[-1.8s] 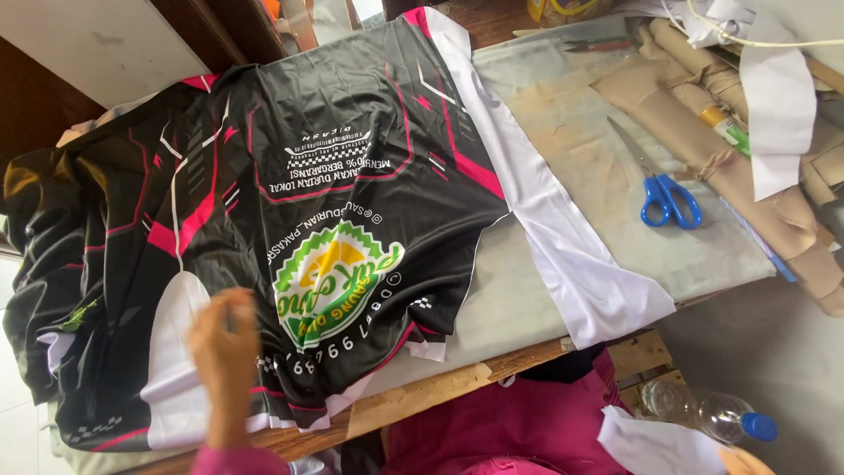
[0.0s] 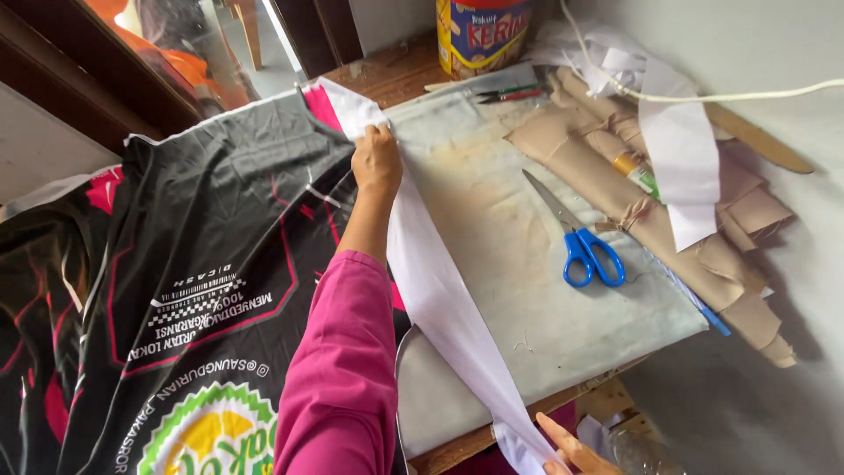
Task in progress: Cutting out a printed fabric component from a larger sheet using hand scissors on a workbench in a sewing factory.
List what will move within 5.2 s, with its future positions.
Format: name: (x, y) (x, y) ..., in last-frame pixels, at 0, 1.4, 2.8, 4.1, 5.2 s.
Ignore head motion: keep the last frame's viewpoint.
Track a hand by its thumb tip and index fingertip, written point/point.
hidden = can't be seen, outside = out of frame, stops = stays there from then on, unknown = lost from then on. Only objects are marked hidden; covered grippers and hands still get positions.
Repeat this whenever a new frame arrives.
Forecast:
blue-handled scissors: (578, 237) (462, 430) (447, 394) (430, 343) (422, 319)
black and pink printed fabric sheet: (211, 297) (237, 276) (240, 268) (236, 270) (230, 272)
long white fabric strip: (442, 297) (443, 241) stops
left hand: (380, 148)/(388, 138) (392, 299)/(382, 264) (391, 295)/(379, 259) stops
right hand: (556, 467)/(545, 416) (483, 463)/(470, 471) (444, 423)/(448, 446) (430, 361)/(431, 391) (416, 333)/(422, 360)

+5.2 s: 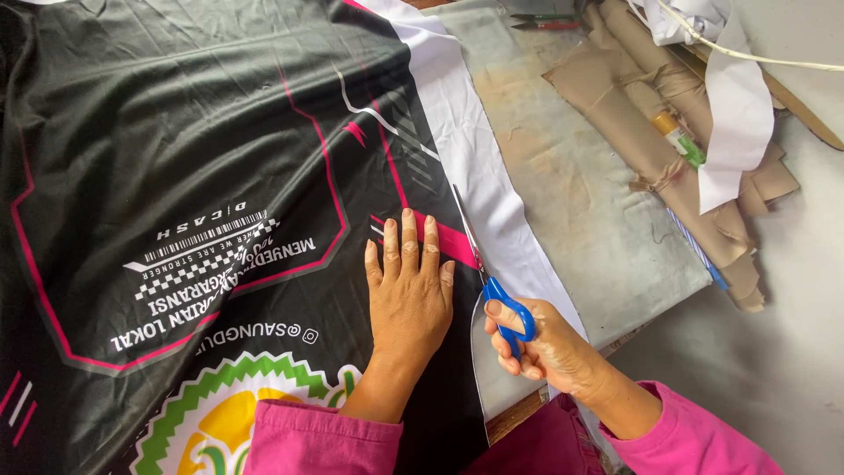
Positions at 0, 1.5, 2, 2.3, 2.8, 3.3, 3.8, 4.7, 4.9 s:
blue-handled scissors: (491, 288) (472, 229) (469, 223) (463, 203) (474, 210) (575, 158) stops
black and pink printed fabric sheet: (218, 231) hidden (209, 240) (207, 241) (205, 244) (176, 274) (141, 353) (213, 427) (220, 398)
long white fabric strip: (485, 191) (485, 191) (485, 191) (485, 191) (485, 191) (485, 191) (515, 230) (542, 278) (557, 290)
right hand: (490, 304)/(491, 332) (466, 237)/(467, 271) (461, 228)/(465, 262) (455, 208)/(456, 245) (464, 224)/(471, 251) (559, 248)/(579, 217) (612, 336)/(606, 330) (620, 349)/(624, 343) (641, 379)/(641, 369)

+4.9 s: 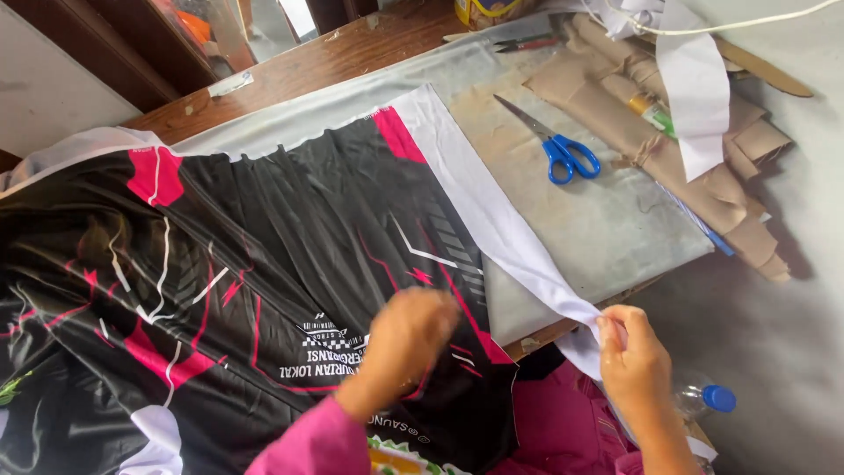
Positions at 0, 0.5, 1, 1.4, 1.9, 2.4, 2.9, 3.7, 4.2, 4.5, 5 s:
blue-handled scissors: (554, 142) (554, 142) (554, 142) (554, 142) (550, 143) (532, 332) (529, 348) (530, 347) (516, 324) stops
black and pink printed fabric sheet: (264, 310) (279, 289) (284, 297) (276, 306) (287, 280) (300, 256) stops
long white fabric strip: (508, 237) (522, 263) (522, 263) (523, 268) (503, 237) stops
left hand: (456, 323)/(459, 319) (452, 259)/(450, 222) (364, 316)/(330, 290) (330, 352)/(318, 323) (447, 232)/(437, 201) (424, 219)/(404, 188) stops
right hand: (607, 323)/(609, 316) (510, 364)/(511, 350) (539, 425)/(541, 429) (584, 344)/(585, 338) (563, 168)/(575, 158) (545, 353)/(543, 368) (534, 371)/(537, 392) (532, 377)/(547, 390) (521, 343)/(526, 365) (517, 346)/(530, 365) (511, 342)/(523, 360)

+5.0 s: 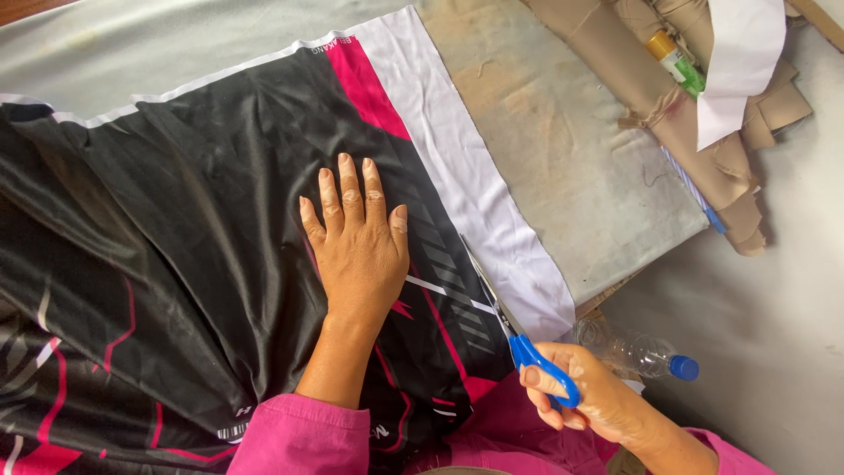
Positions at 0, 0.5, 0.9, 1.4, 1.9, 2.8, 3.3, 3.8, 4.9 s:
blue-handled scissors: (518, 343) (508, 328) (509, 330) (499, 300) (494, 298) (479, 276) (463, 242) (453, 220) (432, 184)
black and pink printed fabric sheet: (218, 284) (213, 288) (210, 284) (203, 283) (202, 290) (197, 287) (195, 291) (194, 294) (182, 296)
right hand: (521, 371)/(532, 387) (512, 352)/(522, 373) (507, 357)/(531, 376) (505, 322)/(505, 346) (494, 322)/(502, 340) (477, 300)/(488, 318) (465, 255)/(467, 284) (455, 230)/(456, 262) (432, 193)/(435, 226)

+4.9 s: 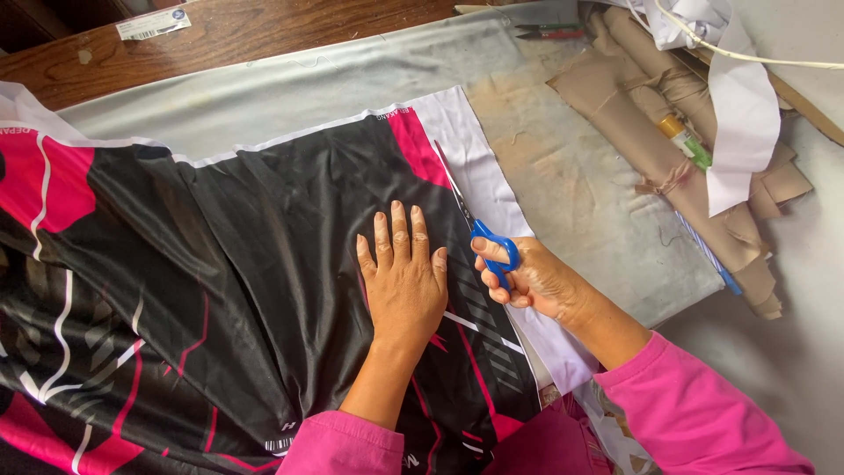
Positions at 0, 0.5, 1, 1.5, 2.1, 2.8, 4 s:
blue-handled scissors: (477, 228) (474, 209) (468, 201) (461, 191) (453, 177) (533, 116) (534, 130)
black and pink printed fabric sheet: (257, 310) (255, 308) (249, 308) (251, 307) (251, 311) (260, 310) (179, 403)
left hand: (442, 248)/(417, 210) (442, 249)/(417, 211) (441, 248)/(416, 210) (440, 249)/(416, 211) (439, 248)/(416, 210) (444, 253)/(418, 210) outside
right hand: (476, 236)/(475, 265) (470, 215)/(470, 247) (463, 207)/(466, 237) (455, 198)/(460, 225) (445, 179)/(452, 206) (535, 161)/(544, 127) unknown

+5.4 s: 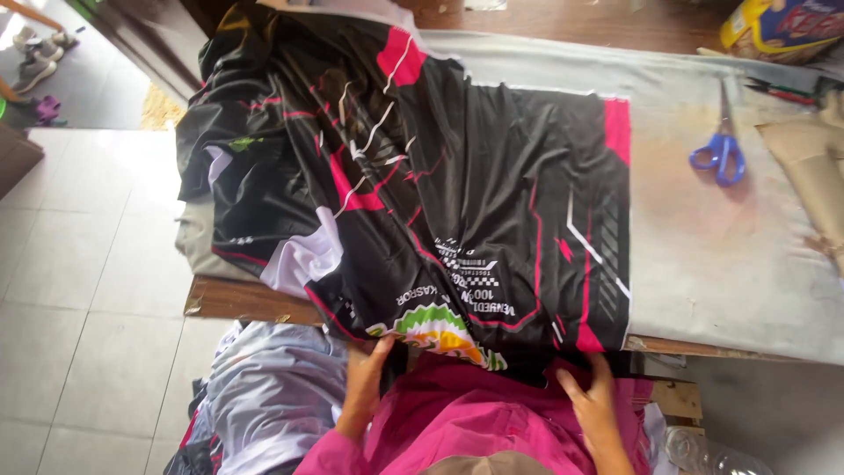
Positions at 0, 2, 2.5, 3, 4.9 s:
black and pink printed fabric sheet: (409, 211) (378, 277) (422, 230) (436, 174) (443, 29)
left hand: (390, 338)/(377, 322) (275, 186)/(280, 183) (313, 165)/(300, 159) (149, 107)/(128, 62) unknown

